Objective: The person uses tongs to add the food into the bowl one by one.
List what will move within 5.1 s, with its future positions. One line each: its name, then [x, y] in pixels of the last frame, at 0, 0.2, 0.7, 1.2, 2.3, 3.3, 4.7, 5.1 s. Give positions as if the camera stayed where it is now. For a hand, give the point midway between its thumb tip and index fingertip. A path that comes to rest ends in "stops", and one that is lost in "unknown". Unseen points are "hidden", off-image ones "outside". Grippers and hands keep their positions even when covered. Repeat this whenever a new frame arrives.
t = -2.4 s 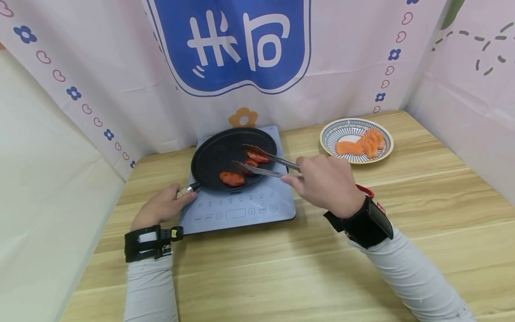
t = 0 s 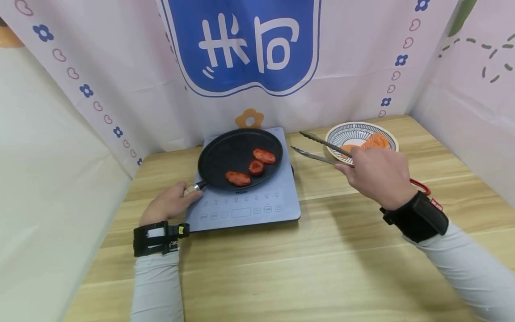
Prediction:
metal tongs with red handle: [338, 156] [348, 157] [372, 154] [388, 157] [388, 156] [387, 158] stops
right hand: [342, 170] [350, 171] [377, 168] [389, 170] stops

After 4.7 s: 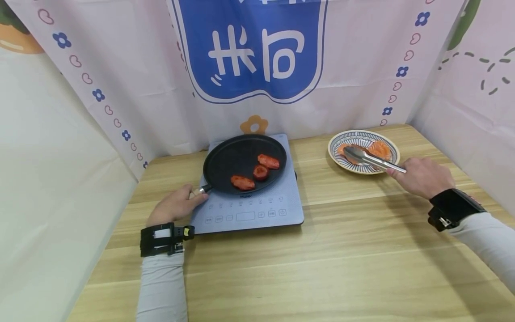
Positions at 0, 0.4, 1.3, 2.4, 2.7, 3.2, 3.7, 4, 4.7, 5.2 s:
metal tongs with red handle: [385, 164] [385, 163] [382, 162] [379, 159] [376, 158] [369, 157] [363, 155] [360, 155] [346, 150] [339, 149]
orange salmon slice: [349, 150] [350, 149] [347, 147] [344, 144] [342, 142] [336, 140] [330, 138] [326, 136] [313, 134] [306, 133]
right hand: [390, 175] [391, 174] [387, 173] [384, 172] [381, 171] [374, 168] [368, 168] [365, 167] [352, 164] [345, 162]

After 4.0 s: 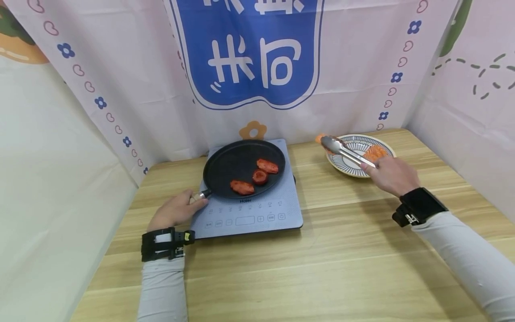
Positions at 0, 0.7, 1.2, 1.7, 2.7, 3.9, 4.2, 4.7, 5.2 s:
metal tongs with red handle: [356, 158] [343, 154] [336, 153] [326, 151] [308, 151] [290, 151] [286, 152] [280, 152] [278, 152]
orange salmon slice: [323, 140] [311, 138] [303, 138] [295, 137] [276, 138] [262, 142] [260, 143] stops
right hand: [362, 170] [349, 167] [342, 166] [333, 164] [314, 162] [295, 161] [291, 161] [283, 157] [281, 157]

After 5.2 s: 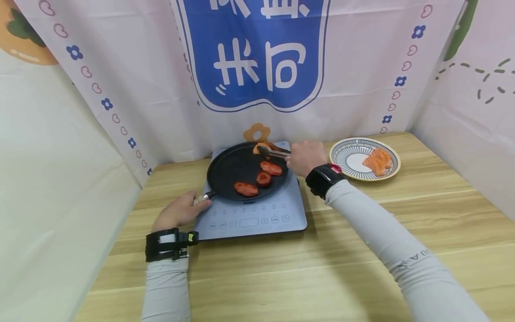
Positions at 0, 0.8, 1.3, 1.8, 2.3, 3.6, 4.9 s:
metal tongs with red handle: [282, 154] [289, 154] [301, 157] [319, 165] [332, 166] [370, 156] [386, 163]
right hand: [285, 160] [293, 164] [305, 170] [321, 179] [336, 182] [376, 171] [389, 174]

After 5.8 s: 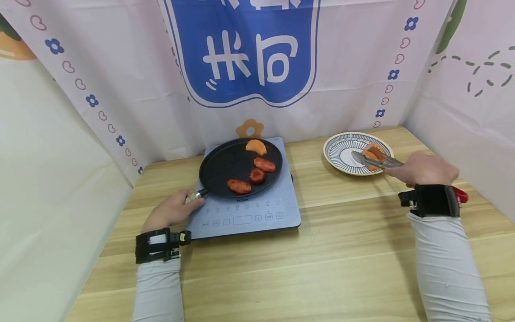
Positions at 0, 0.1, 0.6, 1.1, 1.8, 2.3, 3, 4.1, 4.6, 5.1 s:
metal tongs with red handle: [386, 162] [386, 162] [379, 162] [374, 164] [367, 162] [365, 158] [364, 159] [364, 156] [362, 153] [361, 151]
orange salmon slice: [370, 157] [370, 157] [363, 157] [351, 156] [343, 152] [341, 151] [341, 150] [340, 146] [337, 142] [335, 138]
right hand: [390, 176] [389, 176] [381, 174] [380, 178] [370, 176] [372, 172] [372, 171] [370, 172] [367, 170] [365, 168]

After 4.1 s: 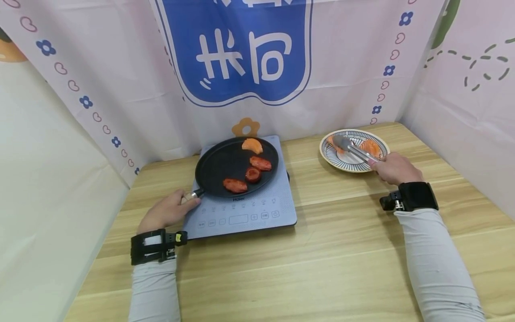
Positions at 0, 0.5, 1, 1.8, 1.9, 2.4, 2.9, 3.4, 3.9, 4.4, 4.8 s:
metal tongs with red handle: [360, 153] [358, 150] [357, 148] [356, 145] [355, 145] [352, 143] [347, 141] [343, 140] [337, 140] [327, 139] [318, 139]
orange salmon slice: [335, 144] [332, 140] [330, 136] [330, 132] [329, 131] [325, 129] [320, 127] [315, 126] [309, 126] [298, 124] [289, 124]
right hand: [366, 169] [363, 168] [361, 166] [360, 163] [359, 162] [356, 160] [351, 158] [348, 158] [342, 157] [332, 157] [324, 157]

